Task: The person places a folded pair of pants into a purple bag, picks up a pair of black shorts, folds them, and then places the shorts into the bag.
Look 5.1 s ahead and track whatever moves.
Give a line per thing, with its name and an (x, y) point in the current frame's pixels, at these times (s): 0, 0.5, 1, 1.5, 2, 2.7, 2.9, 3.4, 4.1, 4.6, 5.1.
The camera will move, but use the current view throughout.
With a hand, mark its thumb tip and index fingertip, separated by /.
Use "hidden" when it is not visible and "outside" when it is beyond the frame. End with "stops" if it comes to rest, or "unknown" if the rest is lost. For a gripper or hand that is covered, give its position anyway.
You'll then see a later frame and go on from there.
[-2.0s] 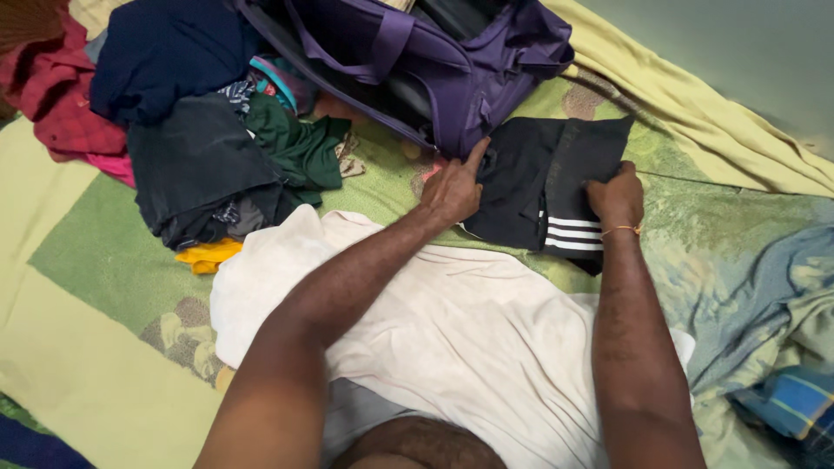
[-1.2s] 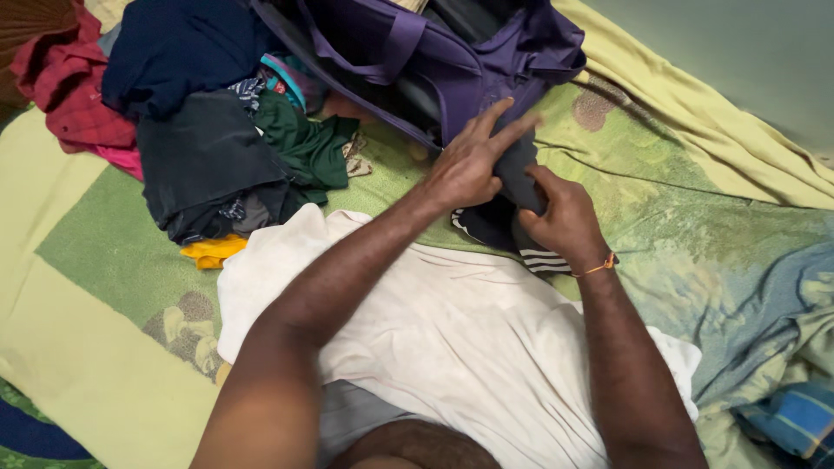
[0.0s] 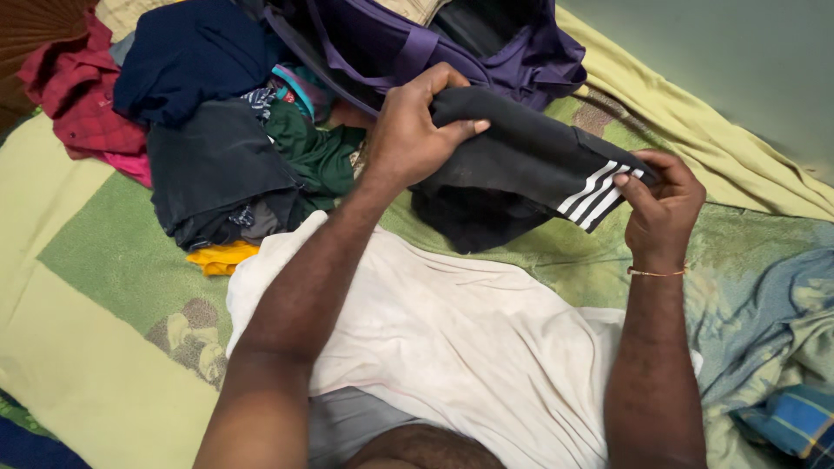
black shorts with white stripes: (521, 163) (537, 197) (574, 191) (572, 201) (567, 205) (564, 201) (570, 201) (575, 195) (572, 205) stops
left hand: (485, 122)/(467, 99) (532, 171)/(531, 140) (548, 164)/(552, 122) (506, 244)/(519, 195) (510, 217)/(505, 198) (501, 209)/(487, 187) (517, 206)/(514, 178) (515, 182)/(519, 153) (492, 219)/(504, 167) (500, 217)/(529, 172) (509, 206)/(516, 151)
right hand: (619, 178)/(634, 156) (576, 237)/(594, 170) (603, 179)/(612, 160) (644, 176)/(658, 169) (622, 198)/(650, 175) (630, 194)/(650, 168) (583, 203)/(585, 186) (559, 230)/(556, 217) (547, 214)/(540, 176) (540, 212)/(537, 174) (638, 202)/(655, 180)

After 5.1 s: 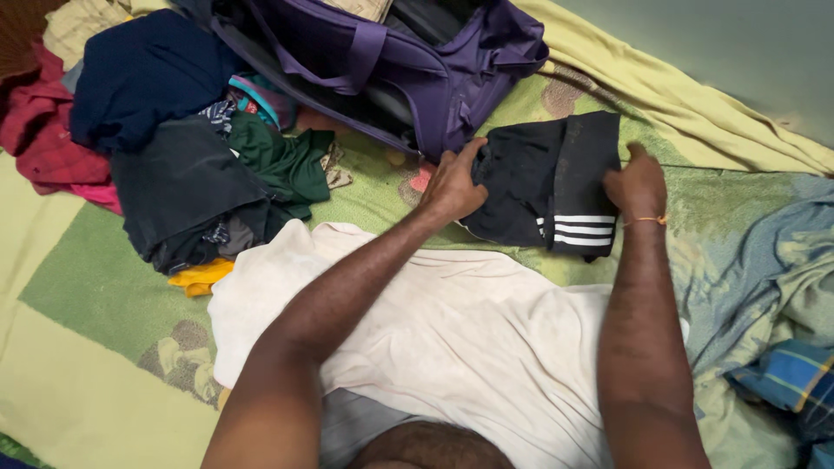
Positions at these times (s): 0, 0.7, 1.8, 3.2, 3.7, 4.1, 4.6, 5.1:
black shorts with white stripes: (545, 182) (535, 185) (499, 153) (520, 145) (554, 125) (523, 182) (531, 168) (528, 168)
left hand: (479, 190)/(480, 134) (487, 168)/(470, 117) (478, 149)/(453, 105) (530, 224)/(533, 139) (483, 146)/(460, 106) (488, 199)/(481, 168) (487, 187)/(485, 146) (490, 227)/(512, 185)
right hand: (608, 172)/(623, 149) (557, 177)/(575, 145) (520, 183)/(514, 148) (524, 171)/(521, 158) (565, 181)/(565, 123) (557, 166)/(559, 157) (567, 169)/(601, 148) (575, 157)/(591, 156)

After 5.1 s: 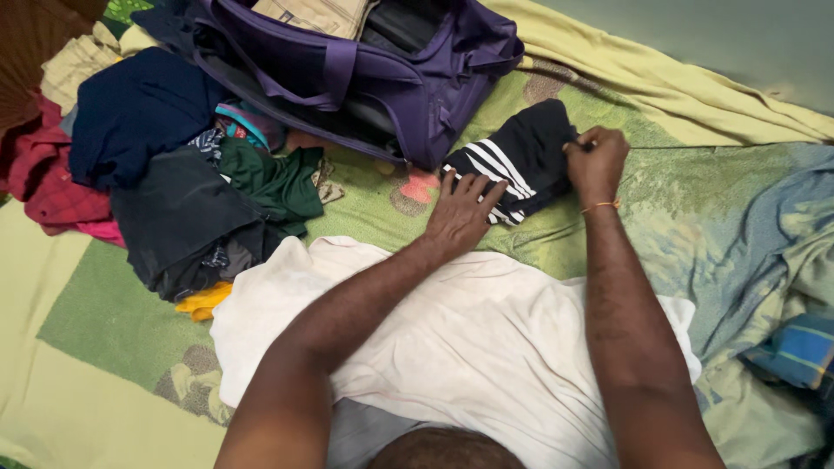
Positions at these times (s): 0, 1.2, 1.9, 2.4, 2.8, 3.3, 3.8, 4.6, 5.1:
left hand: (485, 225)/(503, 181) (483, 219)/(502, 187) (491, 187)/(490, 182) (499, 228)/(512, 201) (496, 211)/(493, 197) (448, 177)/(472, 144) (454, 172)/(459, 157) (461, 165)/(450, 158) (469, 134)/(469, 120)
right hand: (566, 146)/(583, 143) (578, 143)/(590, 132) (524, 204)/(518, 172) (542, 176)/(522, 153) (514, 221)/(502, 183) (524, 195)/(505, 175) (488, 228)/(494, 181) (506, 185)/(496, 167) (558, 162)/(553, 132)

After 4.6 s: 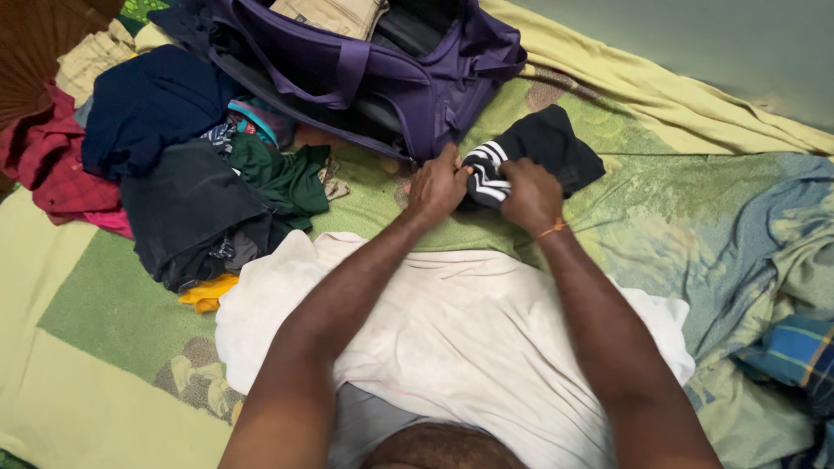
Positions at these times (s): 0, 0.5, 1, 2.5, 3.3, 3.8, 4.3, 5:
black shorts with white stripes: (532, 156) (526, 155) (521, 146) (509, 129) (501, 174) (500, 177) (498, 180) (497, 186)
left hand: (468, 170)/(457, 163) (476, 139)/(476, 125) (524, 169)/(494, 121) (508, 157)/(484, 101) (492, 142)/(498, 126) (493, 144)/(494, 132) (480, 141)/(495, 141) (492, 149)/(499, 132)
right hand: (510, 190)/(502, 173) (562, 169)/(557, 139) (522, 159)/(544, 118) (519, 176)/(526, 124) (520, 165)/(525, 142) (508, 174)/(511, 142) (517, 180)/(510, 166) (506, 184)/(503, 164)

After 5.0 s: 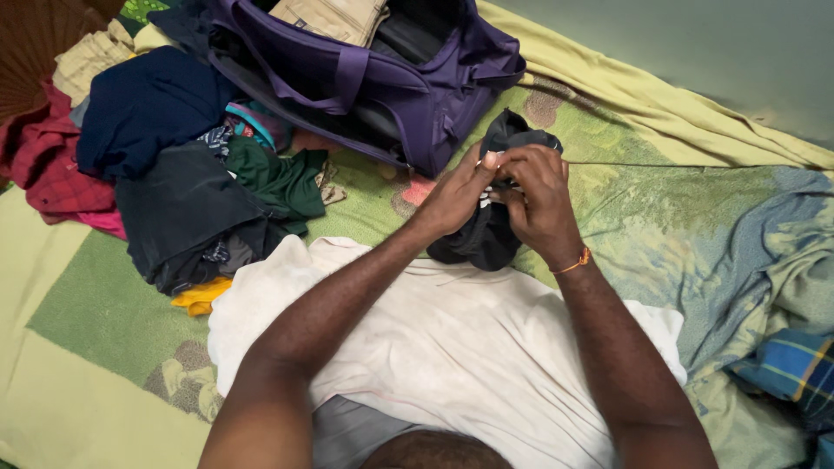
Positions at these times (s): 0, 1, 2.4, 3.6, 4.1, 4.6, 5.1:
black shorts with white stripes: (495, 193) (495, 193) (502, 201) (507, 219) (513, 206) (518, 208) (524, 221)
left hand: (491, 156)/(497, 140) (487, 161)/(499, 164) (504, 212)/(509, 162) (510, 210)/(492, 174) (501, 202)/(475, 179) (504, 218)/(495, 172) (506, 238)/(494, 192)
right hand: (503, 191)/(501, 171) (500, 207)/(496, 188) (489, 207)/(519, 144) (524, 204)/(526, 170) (543, 191)/(548, 165) (547, 187)/(553, 165) (562, 202)/(562, 176)

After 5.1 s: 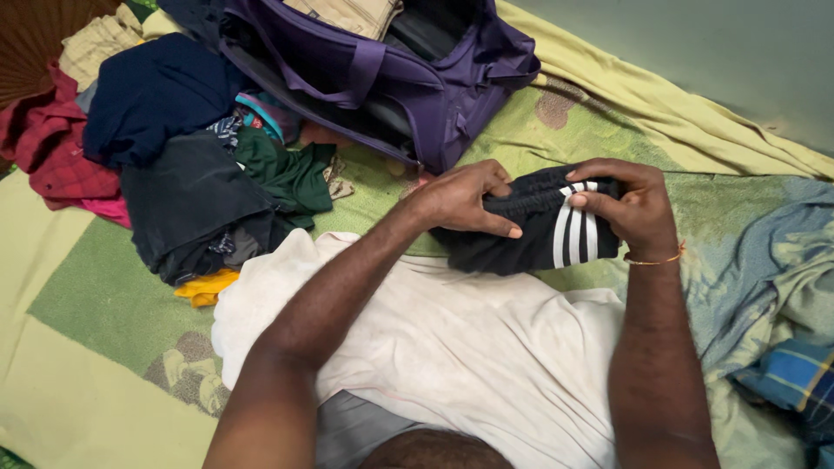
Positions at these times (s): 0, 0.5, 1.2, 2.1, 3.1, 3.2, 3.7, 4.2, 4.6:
black shorts with white stripes: (532, 221) (534, 211) (474, 241) (549, 163) (672, 120) (643, 119) (465, 100) (480, 143) (474, 154)
purple duffel bag: (380, 70) (380, 70) (380, 70) (381, 60) (433, 124) (428, 123) (434, 121) (433, 122) (439, 128)
left hand: (513, 238)/(501, 191) (525, 215)/(522, 180) (504, 251)/(524, 210) (420, 120)/(396, 70) (514, 275)/(506, 258) (511, 272)/(498, 248) (466, 247)/(460, 223) (470, 232)/(460, 216) (471, 234)/(461, 216)
right hand: (571, 204)/(572, 178) (586, 189)/(593, 166) (499, 261)/(490, 219) (580, 179)/(573, 131) (701, 167)/(690, 134) (666, 167)/(674, 122) (480, 115)/(505, 59) (495, 157)/(486, 158) (486, 172)/(478, 181)

